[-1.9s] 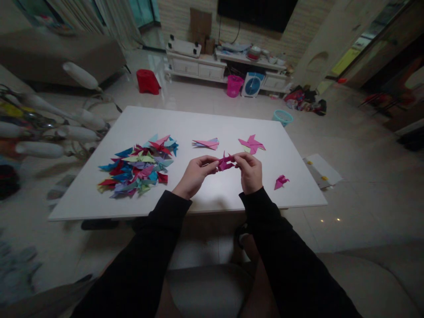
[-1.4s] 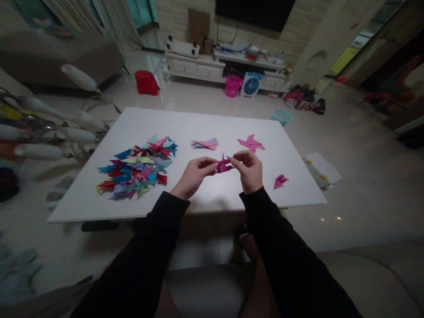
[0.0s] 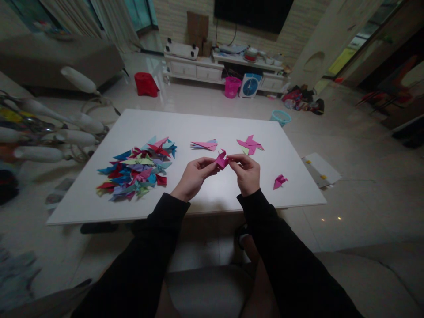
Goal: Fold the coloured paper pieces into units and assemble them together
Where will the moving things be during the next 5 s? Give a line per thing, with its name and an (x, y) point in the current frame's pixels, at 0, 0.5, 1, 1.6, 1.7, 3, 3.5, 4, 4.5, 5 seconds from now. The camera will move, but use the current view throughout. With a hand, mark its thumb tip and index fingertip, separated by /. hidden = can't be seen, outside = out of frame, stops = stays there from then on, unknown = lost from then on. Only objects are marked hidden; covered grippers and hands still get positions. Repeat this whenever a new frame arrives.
magenta paper crane: (222, 161) (223, 161) (223, 164) (224, 167) (223, 167) (289, 164) (290, 190) (286, 186) stops
left hand: (220, 164)/(219, 163) (220, 164)/(219, 163) (221, 166)/(220, 164) (222, 169)/(221, 166) (222, 168)/(220, 166) (217, 168)/(216, 164) (218, 169)/(217, 167) (216, 168)/(217, 166) (211, 159)/(221, 163) (201, 154)/(209, 146)
right hand: (229, 161)/(228, 159) (233, 160)/(230, 158) (237, 159)/(231, 157) (229, 161)/(233, 158) (233, 160)/(234, 157) (292, 165)/(294, 166) (293, 190)/(296, 192) (295, 189)/(298, 187) (218, 173)/(217, 157) (195, 164)/(192, 148)

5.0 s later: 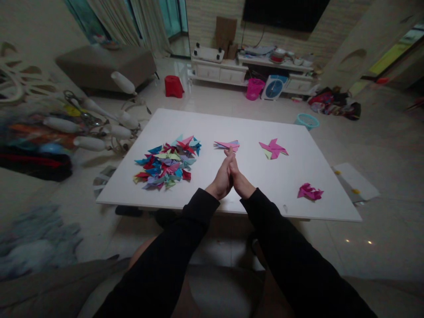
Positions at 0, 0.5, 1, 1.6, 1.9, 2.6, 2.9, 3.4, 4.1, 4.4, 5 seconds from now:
light blue paper crane: hidden hidden hidden hidden hidden (175, 166) (221, 175) (229, 194) (237, 167) stops
left hand: (234, 153)/(239, 146) (254, 164)/(255, 150) (242, 159)/(250, 152) (228, 160)/(238, 159) (175, 173)/(170, 173) (175, 169)/(172, 171) (218, 176)/(214, 177) (231, 193)/(228, 192) (232, 167)/(230, 167) stops
right hand: (229, 162)/(223, 147) (234, 171)/(236, 147) (241, 168)/(235, 146) (234, 172)/(233, 149) (236, 169)/(234, 148) (239, 169)/(233, 155) (236, 174)/(233, 172) (230, 191)/(232, 192) (241, 168)/(243, 171) (240, 168)/(243, 170) (243, 169)/(244, 168)

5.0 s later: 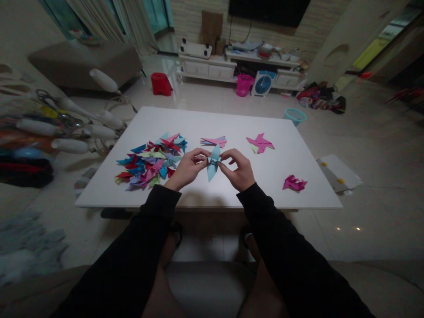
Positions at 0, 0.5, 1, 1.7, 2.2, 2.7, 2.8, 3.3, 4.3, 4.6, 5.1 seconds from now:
light blue paper crane: (214, 163) (215, 163) (215, 163) (215, 163) (215, 163) (215, 163) (215, 163) (216, 164) (216, 165) (215, 167) (215, 171)

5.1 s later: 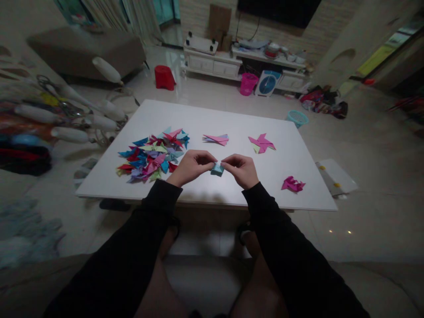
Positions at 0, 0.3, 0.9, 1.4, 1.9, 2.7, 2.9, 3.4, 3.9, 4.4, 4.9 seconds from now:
light blue paper crane: (217, 168) (234, 164) (301, 171) (295, 176) stops
lavender paper crane: (137, 173) (137, 173) (137, 173) (137, 173) (137, 173) (182, 166) (219, 165) (229, 154) (226, 158) (222, 155) (221, 159)
left hand: (217, 165)/(217, 162) (211, 156)/(214, 152) (212, 162)/(217, 160) (210, 162)/(215, 162) (199, 149)/(201, 154) (183, 141)/(186, 146) (193, 145)/(196, 151) (229, 158)/(224, 153) (227, 158)/(225, 156) (220, 159)/(215, 152) (222, 160)/(221, 152)
right hand: (221, 163)/(222, 164) (238, 162)/(238, 163) (306, 173)/(306, 173) (289, 157)/(289, 159) (155, 166)/(158, 168) (196, 165)/(203, 165) (221, 165)/(228, 166) (234, 154)/(238, 154) (227, 157)/(232, 156) (223, 157)/(227, 150) (223, 158)/(224, 153)

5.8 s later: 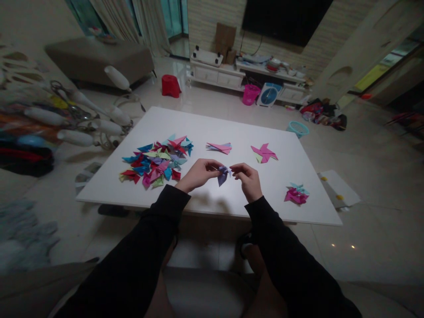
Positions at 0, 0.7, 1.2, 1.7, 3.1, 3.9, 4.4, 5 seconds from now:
lavender paper crane: (223, 174) (225, 175) (225, 178) (239, 179) (285, 190) stops
left hand: (224, 174)/(225, 169) (225, 176)/(226, 169) (228, 181)/(227, 175) (226, 171)/(225, 167) (230, 164)/(232, 155) (260, 178)/(258, 169) (197, 171)/(191, 160) (164, 167)/(162, 167)
right hand: (234, 172)/(230, 170) (234, 170)/(234, 171) (229, 174)/(232, 176) (246, 181)/(247, 182) (215, 182)/(217, 160) (263, 173)/(245, 156) (249, 169)/(242, 155) (234, 175)/(237, 156)

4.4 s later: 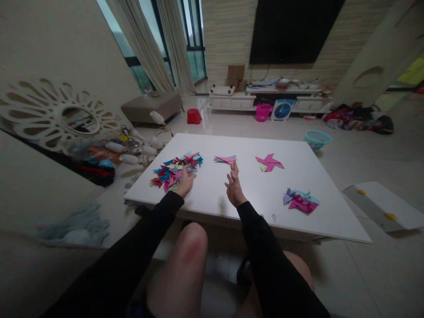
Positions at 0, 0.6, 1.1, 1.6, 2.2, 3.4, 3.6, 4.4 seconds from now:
pink paper crane: hidden (174, 174) (229, 178) (228, 175) (219, 181) (222, 180) (223, 179) (220, 176)
left hand: (198, 175)/(195, 167) (177, 173)/(175, 173) (227, 176)/(221, 172) (227, 172)/(226, 171) (219, 177)/(221, 176) stops
right hand: (232, 170)/(233, 161) (220, 174)/(226, 161) (239, 174)/(238, 173) (232, 171)/(230, 172) (221, 179)/(221, 180) (225, 176)/(225, 178) (225, 176)/(225, 177) (221, 174)/(222, 178)

